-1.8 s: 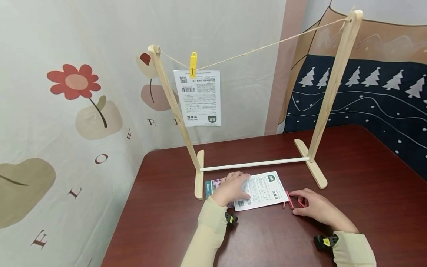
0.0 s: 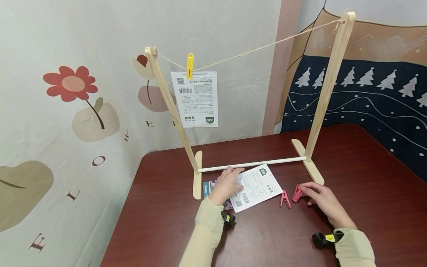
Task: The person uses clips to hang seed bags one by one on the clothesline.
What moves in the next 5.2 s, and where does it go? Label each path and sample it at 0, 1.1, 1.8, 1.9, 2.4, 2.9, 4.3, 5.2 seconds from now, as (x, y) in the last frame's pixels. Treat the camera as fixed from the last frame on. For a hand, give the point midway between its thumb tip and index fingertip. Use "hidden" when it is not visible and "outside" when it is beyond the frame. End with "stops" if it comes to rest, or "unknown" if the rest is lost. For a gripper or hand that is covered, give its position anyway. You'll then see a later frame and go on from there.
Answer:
white seed packet: (254, 188) (252, 186) (251, 184) (251, 183) (252, 180) (253, 175) (257, 171) (259, 173)
red clothespin: (297, 194) (296, 191) (298, 186) (298, 186) (305, 181) (304, 179) (303, 180) (301, 175)
left hand: (237, 178) (235, 178) (233, 175) (233, 174) (231, 172) (228, 171) (228, 176) (230, 180)
right hand: (295, 187) (293, 192) (294, 189) (296, 188) (303, 183) (302, 182) (302, 182) (299, 176)

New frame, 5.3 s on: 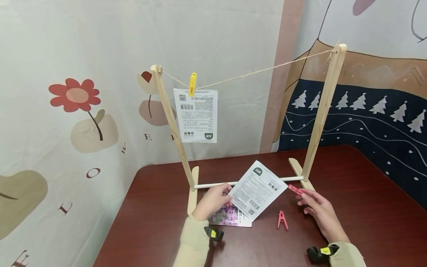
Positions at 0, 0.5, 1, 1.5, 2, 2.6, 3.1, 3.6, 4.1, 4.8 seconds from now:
white seed packet: (258, 191) (258, 191) (257, 191) (257, 193) (252, 180) (250, 167) (247, 159) (251, 148) (246, 142) (251, 135)
red clothespin: (298, 191) (295, 188) (296, 187) (298, 187) (303, 184) (305, 184) (305, 184) (316, 179) (313, 174) (310, 159)
left hand: (227, 196) (227, 196) (227, 197) (227, 197) (225, 188) (223, 179) (222, 174) (224, 168) (223, 164) (224, 155)
right hand: (296, 193) (294, 190) (295, 189) (297, 188) (303, 185) (304, 187) (306, 186) (315, 182) (312, 176) (311, 158)

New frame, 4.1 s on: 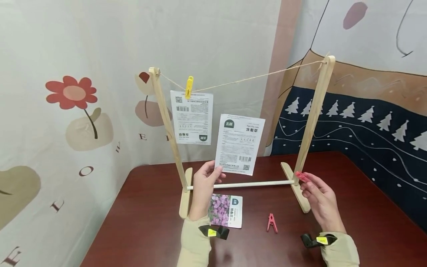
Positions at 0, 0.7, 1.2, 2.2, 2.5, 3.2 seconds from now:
white seed packet: (239, 145) (244, 138) (251, 136) (242, 121) (239, 119) (233, 117)
red clothespin: (302, 177) (300, 162) (292, 144) (274, 110) (274, 96) (261, 75)
left hand: (216, 166) (218, 157) (218, 153) (217, 147) (215, 144) (215, 144)
right hand: (302, 179) (301, 162) (294, 144) (276, 107) (275, 93) (262, 72)

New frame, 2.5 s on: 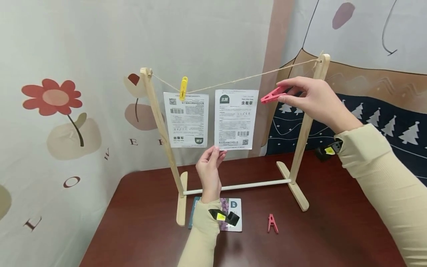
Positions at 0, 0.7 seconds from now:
red clothespin: (273, 95) (260, 73)
right hand: (274, 92) (260, 70)

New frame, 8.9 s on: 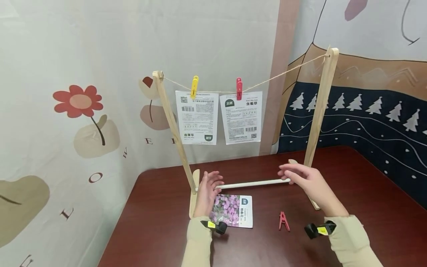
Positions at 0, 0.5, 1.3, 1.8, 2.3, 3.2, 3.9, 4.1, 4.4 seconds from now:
red clothespin: (284, 220) (284, 220) (284, 220) (284, 220) (279, 218) (275, 216) (276, 202) (280, 204) (282, 207)
left hand: (206, 173) (199, 177) (193, 178) (200, 180) (207, 181) (216, 190) (218, 193) (218, 192) (220, 196)
right hand: (278, 171) (286, 184) (283, 196) (279, 207) (278, 213) (270, 214) (270, 202) (273, 201) (275, 202)

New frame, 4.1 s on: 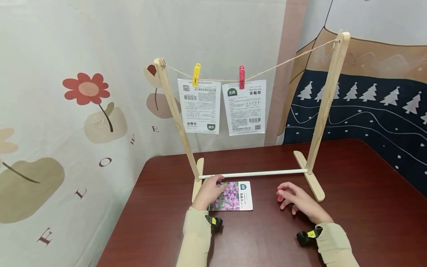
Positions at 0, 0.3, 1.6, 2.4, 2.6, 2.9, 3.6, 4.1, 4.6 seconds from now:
purple flower seed packet: (229, 196) (229, 196) (230, 197) (232, 200) (231, 199) (225, 196) (218, 184) (217, 174) (219, 170)
red clothespin: (280, 195) (282, 199) (284, 188) (285, 186) (286, 185) (285, 185) (285, 188) (285, 190) (287, 191)
left hand: (220, 182) (222, 185) (224, 191) (222, 193) (221, 193) (214, 186) (205, 174) (201, 166) (201, 164)
right hand: (274, 192) (276, 193) (282, 183) (281, 188) stops

